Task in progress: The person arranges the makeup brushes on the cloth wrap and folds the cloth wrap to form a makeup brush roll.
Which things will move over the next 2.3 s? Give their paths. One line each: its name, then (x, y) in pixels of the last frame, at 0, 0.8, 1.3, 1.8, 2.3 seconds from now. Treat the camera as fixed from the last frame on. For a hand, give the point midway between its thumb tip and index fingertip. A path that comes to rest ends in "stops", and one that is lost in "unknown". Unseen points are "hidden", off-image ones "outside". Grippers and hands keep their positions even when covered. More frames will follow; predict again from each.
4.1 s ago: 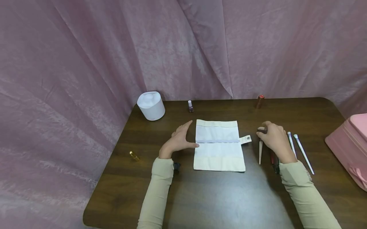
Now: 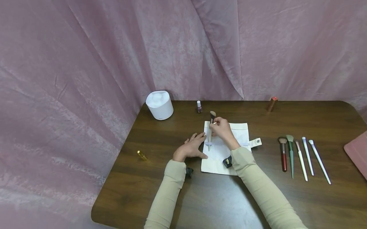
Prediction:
beige-handled makeup brush: (210, 129) (210, 141) (210, 145) stops
right hand: (210, 124) (210, 134) (210, 138) (209, 141) (218, 129)

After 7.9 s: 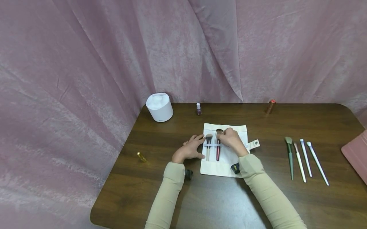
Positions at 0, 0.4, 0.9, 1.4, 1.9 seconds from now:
right hand: (219, 138) (220, 140) (219, 141) (225, 131) (246, 129)

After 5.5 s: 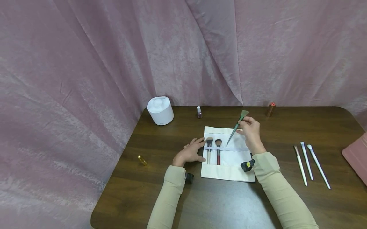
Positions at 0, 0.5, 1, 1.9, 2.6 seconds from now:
green makeup brush: (236, 128) (231, 135) (229, 144) (227, 152) (227, 153)
right hand: (237, 121) (231, 126) (227, 133) (227, 143) (228, 138)

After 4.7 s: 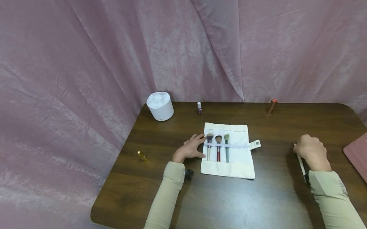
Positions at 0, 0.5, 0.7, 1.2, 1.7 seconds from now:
thin cream makeup brush: (300, 162) (286, 153) (277, 148) (260, 137) hidden
right hand: (296, 148) (279, 139) (273, 135) (259, 125) unknown

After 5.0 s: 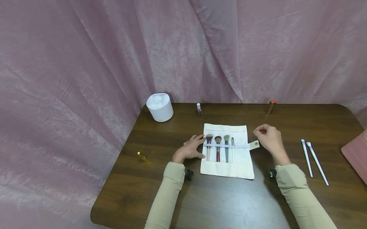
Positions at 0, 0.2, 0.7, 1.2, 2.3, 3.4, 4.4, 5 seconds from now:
thin pale blue makeup brush: (307, 158) (307, 158) (305, 150) (303, 142) (275, 134) (241, 128) (239, 146) (239, 148)
right hand: (253, 130) (264, 131) (292, 140) (302, 148) (274, 125) (241, 122) (235, 138) (236, 139)

